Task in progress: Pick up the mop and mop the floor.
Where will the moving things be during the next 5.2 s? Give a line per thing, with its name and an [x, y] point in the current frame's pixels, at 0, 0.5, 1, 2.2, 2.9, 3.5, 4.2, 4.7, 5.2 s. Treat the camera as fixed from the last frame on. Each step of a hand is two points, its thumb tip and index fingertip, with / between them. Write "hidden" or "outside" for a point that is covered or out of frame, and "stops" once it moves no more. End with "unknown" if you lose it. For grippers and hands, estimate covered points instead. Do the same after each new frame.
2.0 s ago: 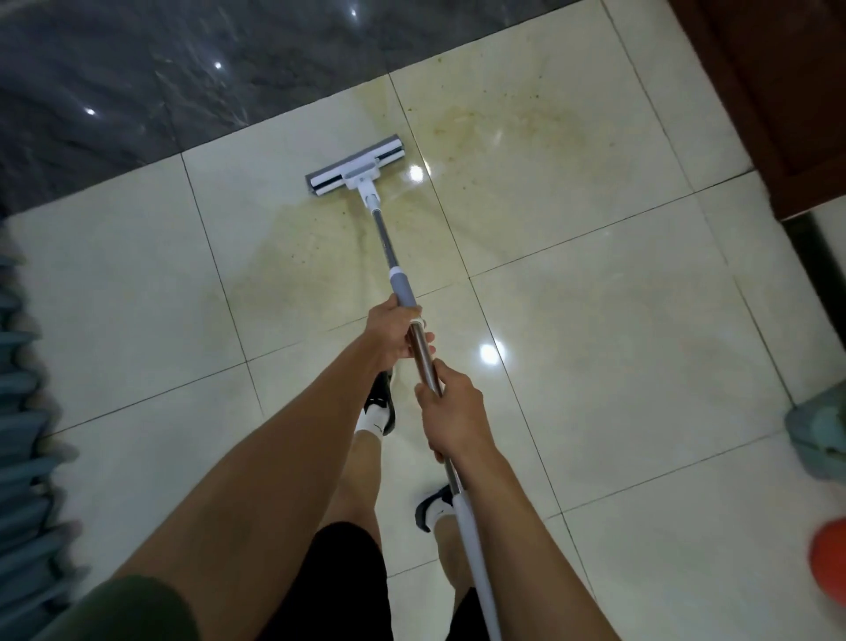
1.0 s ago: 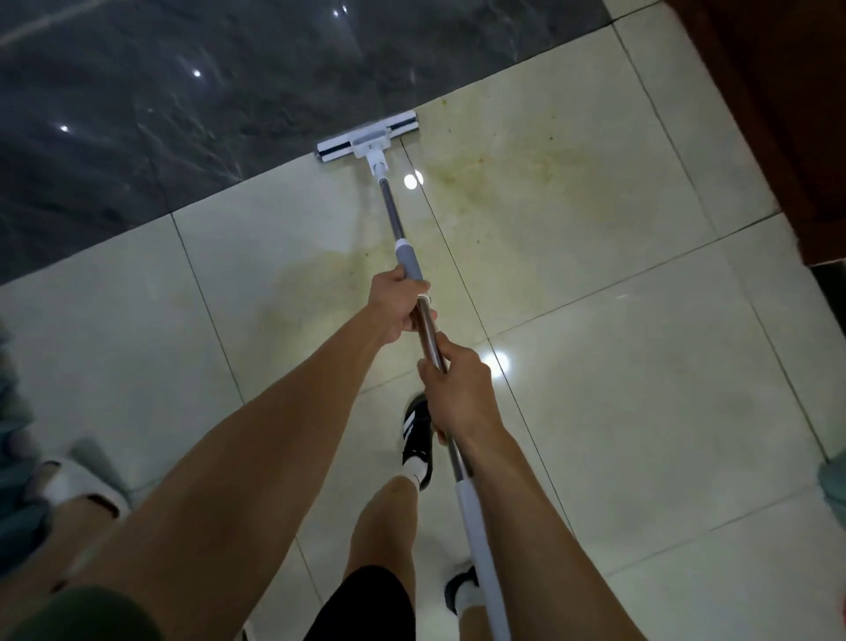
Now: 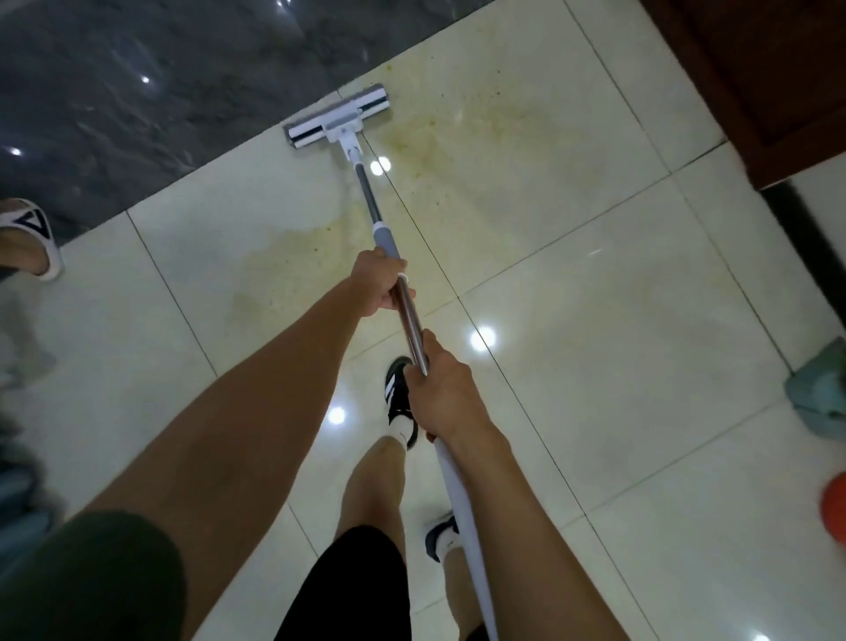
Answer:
white and grey sponge mop: [386, 242] [502, 380] [498, 336] [439, 129] [588, 369] [588, 272] [550, 0] [598, 85] [681, 285]
left hand: [406, 266]/[396, 266] [510, 395]/[496, 389] [507, 364]/[496, 353] [448, 163]/[442, 166] [574, 391]/[562, 385] [568, 304]/[560, 302] [543, 49]/[539, 55] [588, 131]/[576, 135] [657, 314]/[639, 310]
right hand: [411, 363]/[423, 328] [543, 545]/[543, 495] [531, 488]/[542, 440] [452, 228]/[461, 210] [612, 529]/[603, 497] [606, 402]/[605, 367] [551, 86]/[553, 83] [607, 180]/[610, 168] [693, 415]/[680, 397]

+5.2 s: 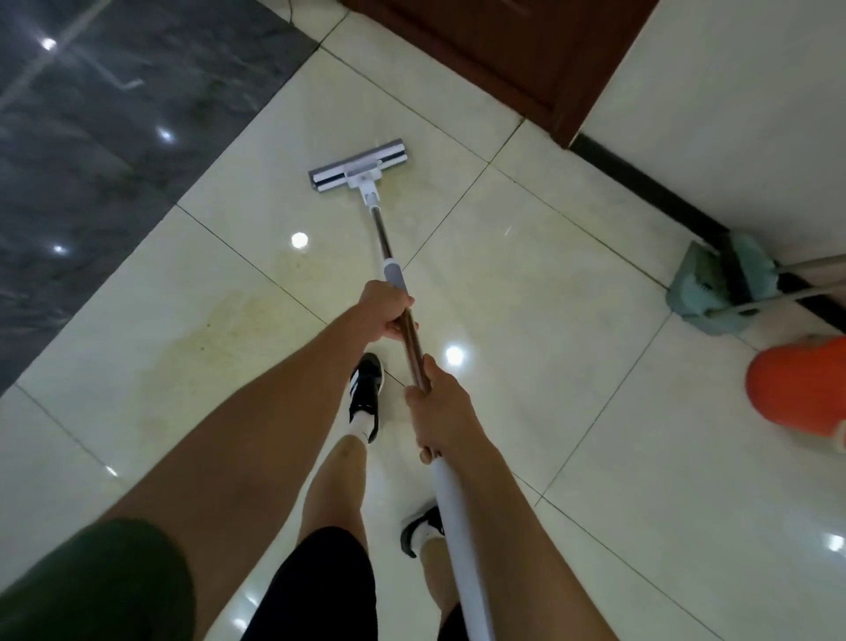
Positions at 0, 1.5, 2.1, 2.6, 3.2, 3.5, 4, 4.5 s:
white and grey sponge mop: [395, 276] outside [393, 43] [505, 185] [483, 143] [457, 92] [471, 154] [563, 334]
left hand: [413, 304]/[404, 305] [347, 12]/[343, 26] [413, 83]/[406, 93] [514, 223]/[505, 226] [493, 180]/[487, 185] [470, 130]/[463, 136] [482, 189]/[473, 196] [566, 357]/[560, 359]
right hand: [415, 387]/[414, 374] [350, 24]/[361, 30] [418, 95]/[427, 99] [544, 268]/[543, 255] [519, 217]/[519, 212] [485, 158]/[487, 164] [498, 234]/[498, 236] [616, 457]/[605, 444]

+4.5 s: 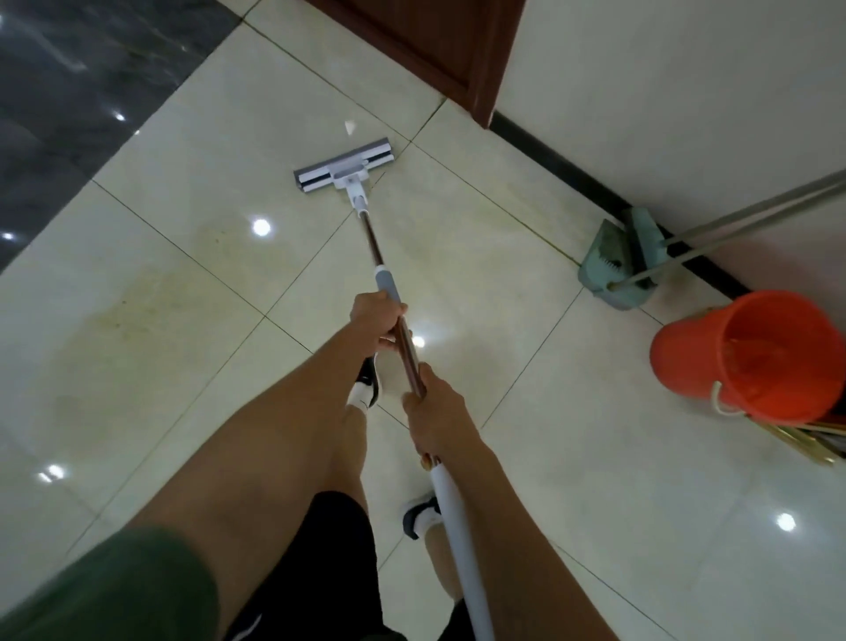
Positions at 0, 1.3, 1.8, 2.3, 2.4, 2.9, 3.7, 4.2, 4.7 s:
white and grey sponge mop: [386, 283] [262, 112] [284, 189] [377, 306] [382, 317] [324, 279] [115, 171] [191, 244] [358, 326]
left hand: [405, 310]/[402, 312] [296, 145]/[289, 158] [320, 218]/[312, 231] [409, 322]/[401, 331] [415, 333]/[406, 343] [363, 298]/[357, 309] [169, 191]/[170, 207] [238, 257]/[239, 273] [397, 330]/[393, 344]
right hand: [412, 392]/[409, 382] [282, 199]/[287, 172] [322, 284]/[322, 249] [457, 408]/[442, 376] [470, 421]/[450, 383] [404, 376]/[386, 332] [165, 247]/[161, 230] [252, 319]/[250, 295] [479, 385]/[448, 364]

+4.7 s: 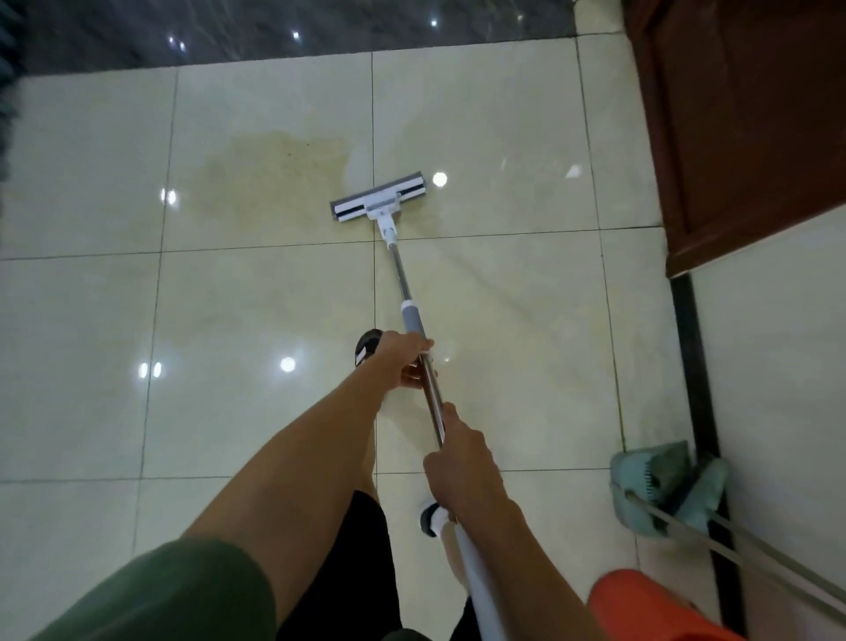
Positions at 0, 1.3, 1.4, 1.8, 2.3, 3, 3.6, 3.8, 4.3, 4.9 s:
white and grey sponge mop: [412, 319] [283, 86] [283, 90] [306, 155] [360, 261] [268, 179] [164, 118] [181, 143] [265, 252] [290, 281]
left hand: [435, 348]/[422, 354] [310, 118]/[303, 132] [309, 122]/[304, 138] [331, 184]/[323, 196] [388, 284]/[379, 297] [301, 203]/[298, 216] [200, 142]/[202, 158] [217, 166]/[219, 182] [302, 270]/[302, 285] [326, 295]/[325, 308]
right hand: [440, 448]/[437, 411] [291, 157]/[296, 147] [287, 162]/[293, 149] [323, 230]/[327, 211] [415, 353]/[406, 323] [313, 244]/[308, 221] [194, 173]/[194, 163] [220, 200]/[217, 185] [325, 321]/[316, 293] [369, 344]/[350, 326]

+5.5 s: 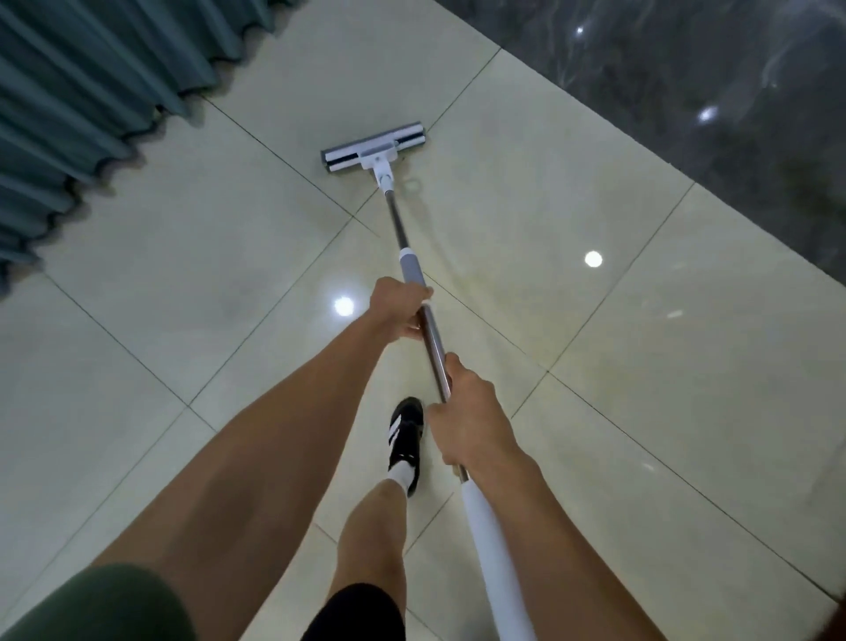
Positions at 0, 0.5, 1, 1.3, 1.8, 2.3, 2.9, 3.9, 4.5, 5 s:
white and grey sponge mop: [412, 270] [378, 182] [426, 361] [467, 513] [420, 494] [277, 283] [322, 345] outside [578, 480] [522, 522]
left hand: [432, 298]/[420, 303] [403, 212]/[391, 223] [448, 379]/[435, 384] [489, 515]/[473, 517] [446, 498]/[437, 507] [312, 304]/[307, 313] [352, 359]/[344, 364] outside [567, 493]/[545, 487] [515, 535]/[496, 520]
right hand: [443, 405]/[438, 370] [406, 294]/[403, 268] [479, 521]/[477, 453] outside/[537, 624] outside/[486, 613] [323, 402]/[319, 372] [346, 470]/[357, 427] outside [554, 635]/[573, 589] outside

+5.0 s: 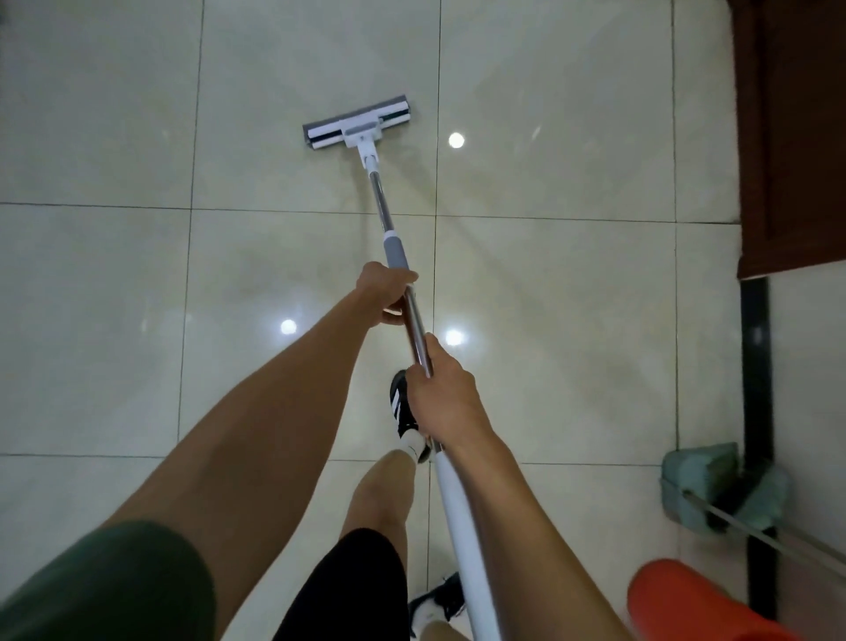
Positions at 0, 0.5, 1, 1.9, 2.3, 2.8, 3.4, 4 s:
white and grey sponge mop: [395, 252] [451, 500] [460, 516] [425, 192] [420, 314] [407, 495] [474, 265] [506, 180]
left hand: [417, 281]/[404, 289] [464, 507]/[446, 501] [471, 515]/[455, 513] [435, 224]/[421, 231] [430, 335]/[413, 332] [415, 508]/[399, 498] [472, 296]/[457, 294] [497, 221]/[482, 221]
right hand: [419, 363]/[420, 337] outside/[475, 622] outside/[484, 638] [415, 286]/[421, 273] [390, 435]/[394, 416] outside/[364, 625] [429, 358]/[443, 343] [454, 258]/[462, 249]

